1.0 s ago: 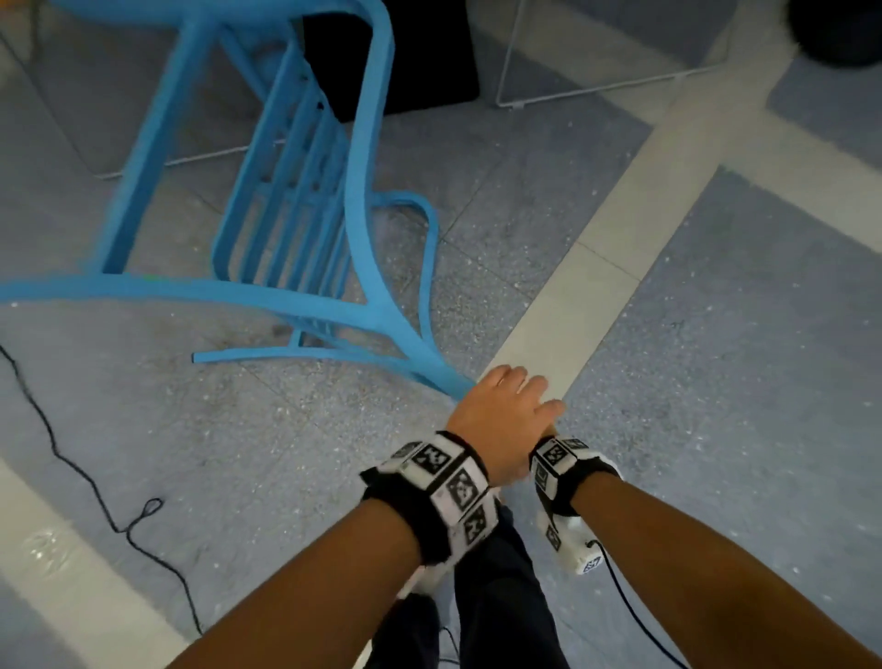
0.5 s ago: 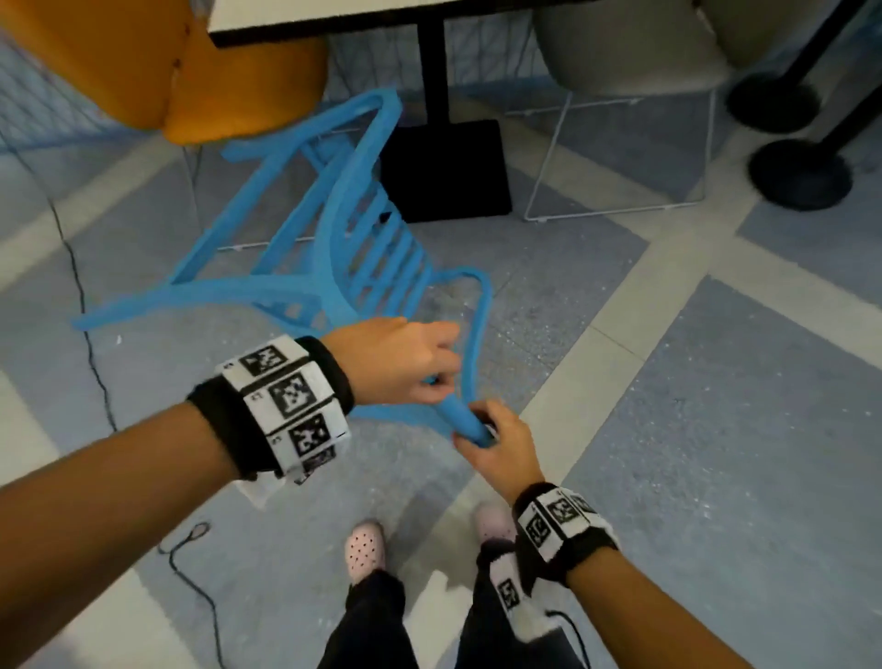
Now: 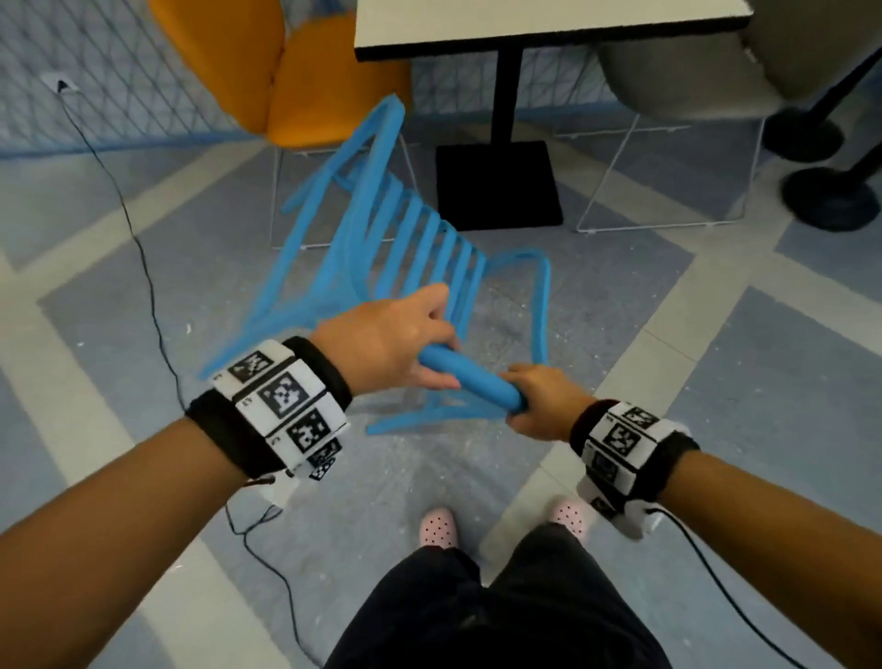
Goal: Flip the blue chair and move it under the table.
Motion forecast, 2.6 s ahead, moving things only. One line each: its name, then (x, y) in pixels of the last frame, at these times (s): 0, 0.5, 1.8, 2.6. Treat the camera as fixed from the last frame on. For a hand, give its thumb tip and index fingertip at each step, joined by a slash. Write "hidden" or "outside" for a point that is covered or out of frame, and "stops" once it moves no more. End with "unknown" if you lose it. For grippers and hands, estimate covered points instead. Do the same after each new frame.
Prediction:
blue slatted chair: (402, 276) (286, 291) (364, 355) (592, 284)
left hand: (458, 391)/(444, 360) (134, 351)/(120, 341) (317, 483)/(309, 468) (548, 373)/(540, 376)
right hand: (509, 414)/(490, 395) (426, 386)/(419, 370) (481, 389)/(476, 390) (721, 385)/(724, 372)

